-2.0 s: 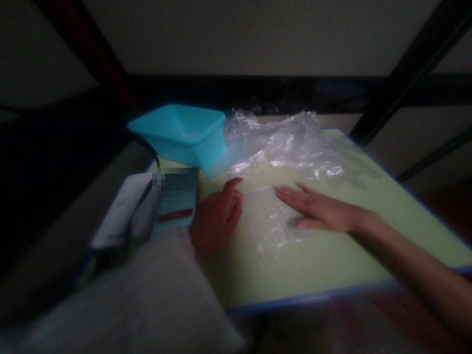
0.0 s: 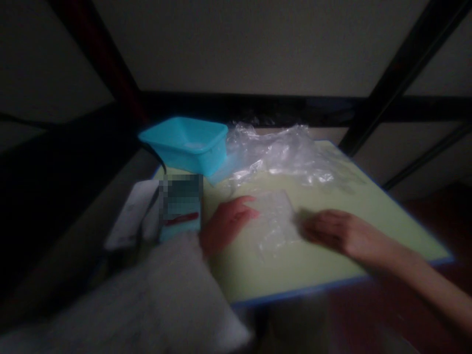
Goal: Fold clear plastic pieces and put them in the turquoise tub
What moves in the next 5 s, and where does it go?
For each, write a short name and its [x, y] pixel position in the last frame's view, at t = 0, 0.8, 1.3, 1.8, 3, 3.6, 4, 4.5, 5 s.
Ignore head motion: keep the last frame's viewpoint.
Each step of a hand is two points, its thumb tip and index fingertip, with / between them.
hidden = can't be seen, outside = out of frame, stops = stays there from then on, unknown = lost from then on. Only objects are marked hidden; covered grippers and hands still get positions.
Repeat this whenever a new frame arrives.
small clear plastic piece: [274, 223] [274, 223] [274, 223] [272, 221] [268, 210] [263, 200] [264, 205] stops
left hand: [252, 211]/[260, 213] [253, 212]/[261, 213] [254, 213]/[261, 211] [254, 213]/[260, 213] [240, 208]/[245, 200] [236, 204]/[239, 197] [240, 207]/[242, 199] [248, 210]/[254, 197] [249, 210]/[253, 197]
right hand: [315, 240]/[304, 238] [312, 244]/[309, 245] [315, 239]/[300, 235] [304, 224]/[290, 219] [295, 207]/[292, 212] [287, 195]/[287, 187] [287, 196]/[285, 186] [289, 198]/[283, 186] [291, 198]/[284, 185]

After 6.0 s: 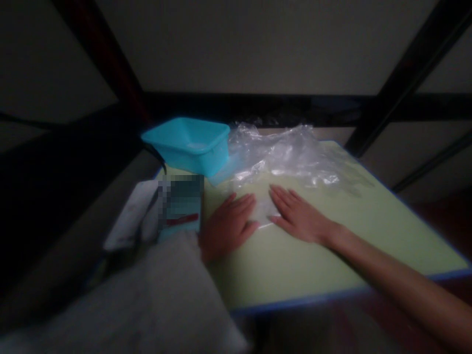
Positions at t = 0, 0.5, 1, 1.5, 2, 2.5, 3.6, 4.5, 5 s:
left hand: [256, 223]/[259, 204] [279, 221]/[274, 196] [285, 227]/[271, 198] [270, 231]/[262, 202] [265, 234]/[260, 203] [258, 233]/[261, 201] [237, 220]/[252, 197] [275, 261]/[292, 227] [264, 251]/[276, 219]
right hand: [270, 221]/[269, 193] [270, 222]/[268, 195] [271, 218]/[268, 194] [274, 217]/[271, 192] [278, 217]/[276, 190] [287, 195]/[277, 190] [293, 191]/[285, 193] [286, 215]/[288, 211] [287, 218]/[285, 208]

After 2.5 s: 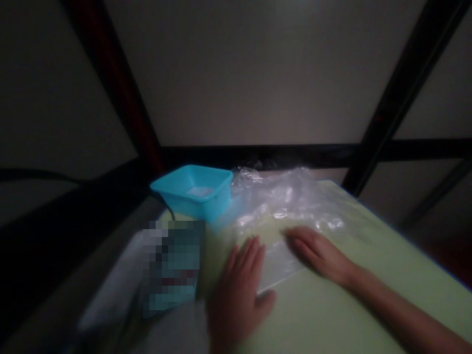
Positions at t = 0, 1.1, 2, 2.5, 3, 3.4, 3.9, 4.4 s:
small clear plastic piece: [279, 264] [278, 261] [275, 264] [278, 271] [279, 269] [277, 270] stops
left hand: [265, 292]/[267, 249] [241, 274]/[257, 244] [289, 338]/[304, 284] [273, 320]/[285, 272] [260, 283]/[264, 254] [259, 277]/[265, 271] [262, 285]/[271, 277] [265, 298]/[276, 298]
right hand: [294, 242]/[282, 235] [300, 237]/[292, 239] [295, 267]/[297, 262] [297, 272]/[293, 258] [304, 269]/[302, 269] [303, 285]/[314, 292] [300, 290]/[309, 299] [298, 303]/[305, 311]

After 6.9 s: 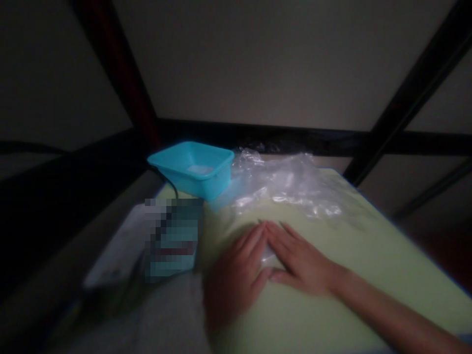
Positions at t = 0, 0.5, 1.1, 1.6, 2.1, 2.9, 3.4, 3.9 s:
small clear plastic piece: [267, 253] [266, 256] [271, 247] [269, 248] [267, 247] [274, 246] stops
left hand: [265, 263]/[268, 236] [277, 290]/[268, 239] [273, 296]/[276, 244] [272, 292]/[275, 243] [261, 275]/[263, 240] [261, 259]/[267, 252] [261, 243]/[258, 261] [258, 238]/[258, 243]

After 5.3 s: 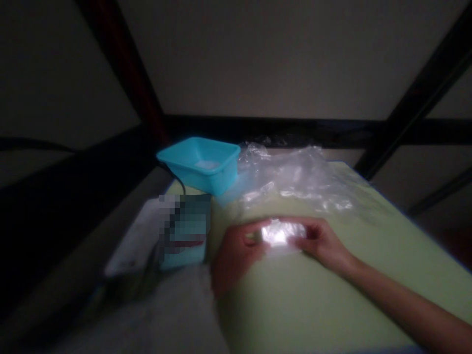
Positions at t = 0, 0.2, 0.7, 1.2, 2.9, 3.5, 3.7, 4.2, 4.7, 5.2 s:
small clear plastic piece: [282, 237] [283, 236] [278, 222] [277, 215] [306, 167] [267, 187] [265, 187] [266, 189] [266, 191] [262, 183]
turquoise plastic tub: [201, 164] [201, 164] [201, 164] [201, 164] [287, 196] [292, 207] [290, 206] [289, 206] [287, 204] [279, 192]
left hand: [269, 246]/[271, 223] [270, 247]/[270, 221] [264, 239]/[262, 208] [222, 193]/[212, 183] [260, 233]/[262, 233] [266, 245]/[266, 247] [266, 245]/[268, 245] [266, 245]/[268, 244] [266, 244]/[268, 244] [261, 233]/[260, 234]
right hand: [285, 243]/[278, 223] [286, 242]/[278, 222] [277, 230]/[271, 207] [280, 223]/[276, 201] [314, 164]/[304, 147] [270, 185]/[264, 184] [269, 188]/[262, 185] [268, 193]/[264, 191] [270, 192]/[265, 178] [275, 183]/[273, 181]

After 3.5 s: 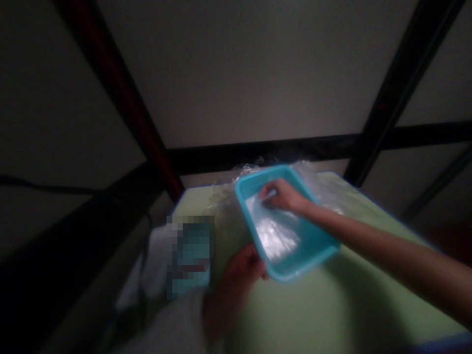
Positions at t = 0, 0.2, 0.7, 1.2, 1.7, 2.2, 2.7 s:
small clear plastic piece: [264, 205] [262, 204] [263, 206] [264, 208] [259, 201] [254, 201] [228, 187]
turquoise plastic tub: [286, 222] [284, 221] [284, 222] [282, 220] [273, 210] [268, 205] [228, 183]
left hand: [267, 261]/[268, 264] [267, 261]/[269, 261] [267, 261]/[269, 261] [267, 260]/[269, 260] [261, 250]/[261, 251] [259, 245]/[262, 245] [232, 218]/[233, 210]
right hand: [267, 202]/[261, 202] [266, 206]/[259, 203] [265, 210]/[262, 209] [267, 209]/[262, 196] [271, 201]/[269, 198] [269, 195]/[261, 195] [275, 185]/[263, 188]

